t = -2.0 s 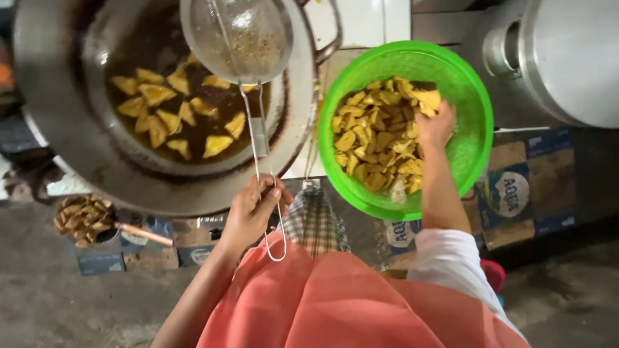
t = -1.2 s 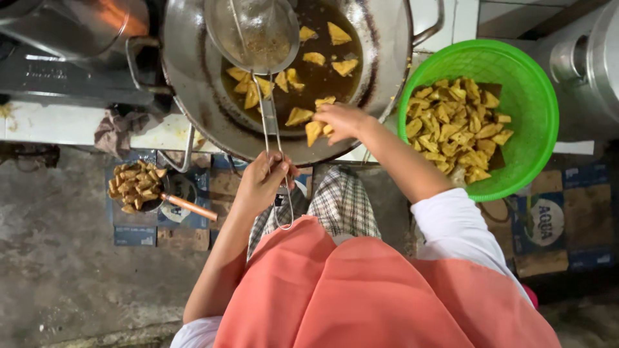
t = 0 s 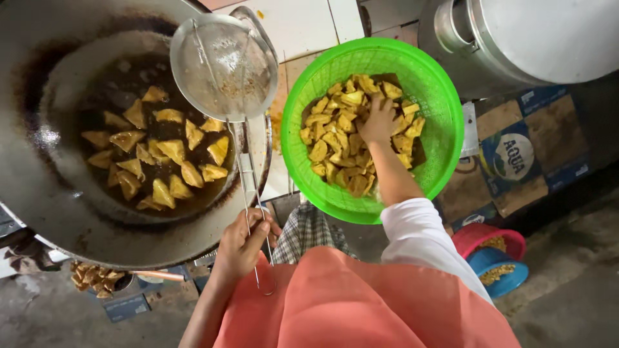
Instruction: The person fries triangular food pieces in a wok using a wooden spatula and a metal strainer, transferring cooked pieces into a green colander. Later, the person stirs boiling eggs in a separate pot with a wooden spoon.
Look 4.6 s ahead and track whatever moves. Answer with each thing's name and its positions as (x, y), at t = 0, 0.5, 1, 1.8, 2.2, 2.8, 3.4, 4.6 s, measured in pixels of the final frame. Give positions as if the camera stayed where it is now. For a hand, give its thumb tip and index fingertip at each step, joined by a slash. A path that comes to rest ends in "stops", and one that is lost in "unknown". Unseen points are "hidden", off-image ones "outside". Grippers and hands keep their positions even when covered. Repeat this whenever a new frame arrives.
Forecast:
metal mesh strainer with wire handle: (227, 77) (219, 70) (206, 72) (54, 169) (15, 214) (122, 131) (119, 101) (101, 122)
handful of yellow tofu triangles: hidden hidden hidden (257, 165) (207, 196) hidden hidden hidden
left hand: (264, 224)/(269, 221) (265, 217)/(270, 215) (258, 219)/(262, 216) (161, 282)/(166, 277) (138, 303)/(142, 298) (193, 261)/(197, 258) (211, 234)/(216, 229) (202, 239)/(206, 235)
right hand: (357, 123)/(379, 95) (363, 128)/(366, 107) (365, 120)/(371, 104) (261, 176)/(261, 151) (220, 203)/(204, 198) (334, 154)/(351, 128) (314, 159)/(319, 116) (315, 126)/(315, 104)

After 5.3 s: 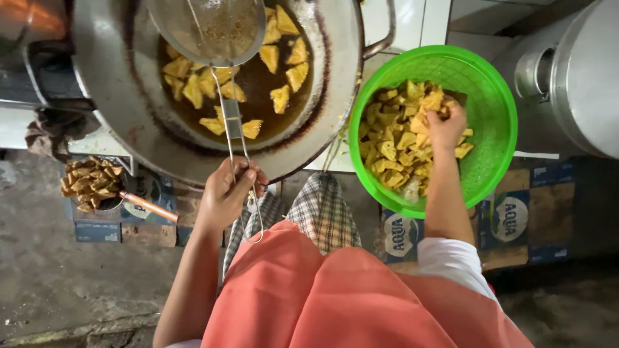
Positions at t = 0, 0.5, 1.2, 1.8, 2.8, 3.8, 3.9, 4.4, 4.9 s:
metal mesh strainer with wire handle: (211, 29) (150, 54) (183, 42) (230, 33) (241, 24) (241, 15) (240, 18) (219, 28) (175, 35)
handful of yellow tofu triangles: (427, 109) (317, 111) hidden hidden hidden hidden hidden hidden hidden
left hand: (251, 172)/(253, 168) (210, 190)/(213, 187) (228, 186)/(232, 184) (277, 170)/(279, 168) (286, 165)/(288, 162) (288, 158)/(291, 158) (287, 160)/(289, 159) (274, 166)/(277, 163) (240, 173)/(244, 171)
right hand: (430, 112)/(437, 102) (315, 114)/(314, 87) (368, 89)/(373, 71) (361, 139)/(377, 103) (388, 110)/(423, 82) (377, 119)/(393, 86) (378, 117)/(392, 86) (397, 104)/(410, 92) (391, 108)/(407, 93)

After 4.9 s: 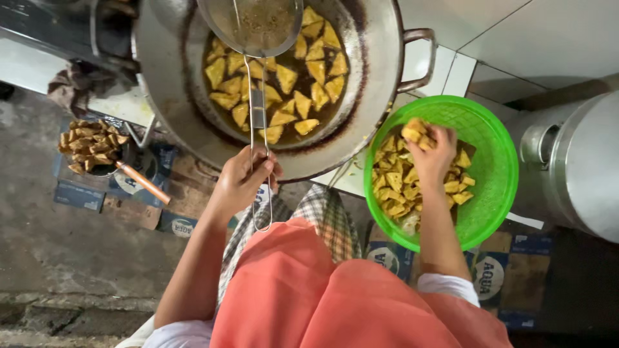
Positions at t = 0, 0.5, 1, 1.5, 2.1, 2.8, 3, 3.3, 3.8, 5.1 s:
metal mesh strainer with wire handle: (251, 23) (165, 68) (229, 72) (302, 39) (299, 43) (286, 50) (268, 55) (227, 57) (173, 57) (297, 59)
handful of yellow tofu triangles: (417, 133) (294, 141) hidden hidden hidden hidden hidden hidden hidden hidden
handful of yellow tofu triangles: hidden hidden hidden hidden hidden hidden (435, 151) (448, 138) (298, 127) hidden
left hand: (269, 162)/(272, 161) (202, 201)/(208, 198) (226, 203)/(229, 202) (299, 190)/(301, 187) (318, 189)/(318, 185) (318, 192)/(317, 189) (307, 194)/(308, 191) (273, 187)/(276, 185) (237, 199)/(238, 195) (350, 164)/(348, 150)
right hand: (411, 140)/(429, 130) (298, 155)/(293, 129) (353, 152)/(366, 139) (405, 189)/(420, 151) (406, 184)/(413, 149) (416, 173)/(425, 169) (427, 160)/(436, 142) (438, 139)/(444, 114) (303, 145)/(291, 114) (368, 166)/(363, 167)

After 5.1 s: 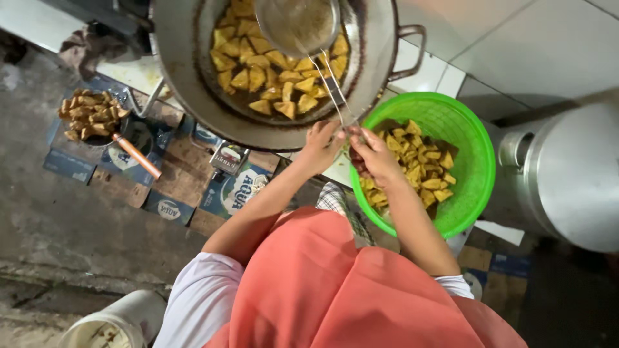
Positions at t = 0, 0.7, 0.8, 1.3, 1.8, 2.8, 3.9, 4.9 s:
metal mesh strainer with wire handle: (301, 27) (297, 29) (321, 5) (306, 40) (275, 23) (295, 33) (300, 40) (285, 22)
left hand: (339, 135)/(339, 122) (240, 120)/(245, 116) (239, 120)/(245, 116) (244, 122)/(251, 119) (245, 124)/(251, 121) (218, 136)/(224, 131) (262, 134)/(268, 133) (320, 141)/(321, 139)
right hand: (355, 137)/(351, 139) (364, 109)/(364, 106) (374, 104)/(375, 100) (348, 124)/(349, 124) (340, 122)/(342, 120) (354, 114)/(354, 115) (328, 153)/(328, 147) (368, 171)/(365, 168)

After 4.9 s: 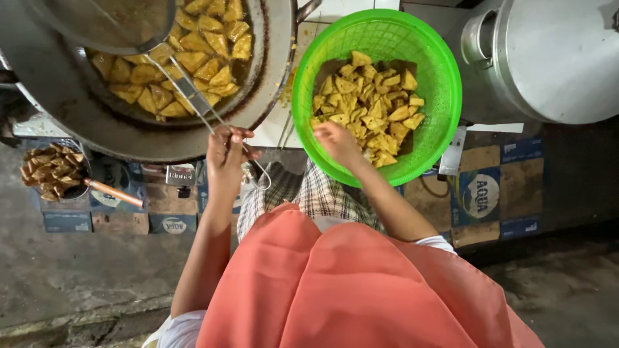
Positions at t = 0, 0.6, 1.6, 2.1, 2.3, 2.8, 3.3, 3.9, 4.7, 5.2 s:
metal mesh strainer with wire handle: (111, 21) (134, 38) (152, 38) (158, 46) (156, 47) (158, 51) (148, 64) (134, 46) (148, 30) outside
left hand: (236, 136)/(237, 132) (241, 158)/(242, 156) (246, 149)/(247, 147) (250, 152)/(251, 151) (247, 152)/(249, 152) (247, 152)/(249, 151) (241, 158)/(243, 159) (240, 133)/(243, 125) (131, 129)/(138, 118) (107, 133)/(112, 123)
right hand: (316, 135)/(315, 131) (362, 135)/(393, 115) (366, 147)/(379, 127) (357, 150)/(371, 149) (362, 161)/(365, 156) (355, 157)/(359, 153) (362, 154)/(364, 149) (250, 138)/(240, 144) (230, 101)/(236, 104) (241, 81)/(246, 79)

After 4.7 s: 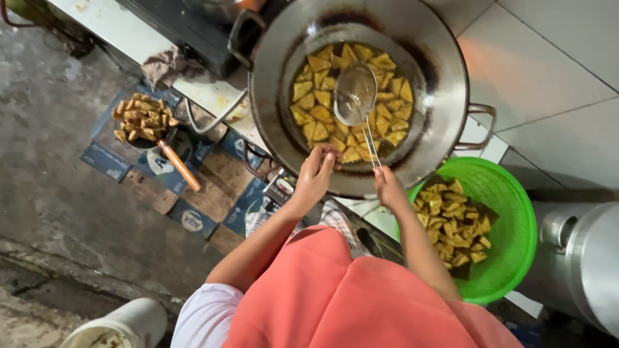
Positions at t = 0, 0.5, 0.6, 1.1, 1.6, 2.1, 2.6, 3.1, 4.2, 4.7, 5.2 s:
metal mesh strainer with wire handle: (356, 97) (372, 75) (374, 76) (425, 44) (402, 87) (386, 86) (383, 98) (410, 101) (379, 56) (343, 67) (325, 88)
left hand: (332, 154)/(335, 149) (313, 146)/(318, 141) (317, 149)/(321, 144) (339, 148)/(342, 142) (352, 142)/(356, 137) (363, 129)/(366, 124) (359, 130)/(363, 125) (351, 135)/(354, 129) (323, 153)/(325, 146) (320, 158)/(322, 151) (312, 165)/(313, 157)
right hand: (377, 169)/(374, 173) (390, 161)/(391, 161) (395, 158)/(395, 158) (431, 141)/(432, 136) (418, 159)/(418, 155) (418, 182)/(415, 173) (411, 185)/(408, 178) (408, 181)/(408, 176) (390, 143)/(390, 139) (370, 152)/(369, 150) (358, 161)/(358, 161)

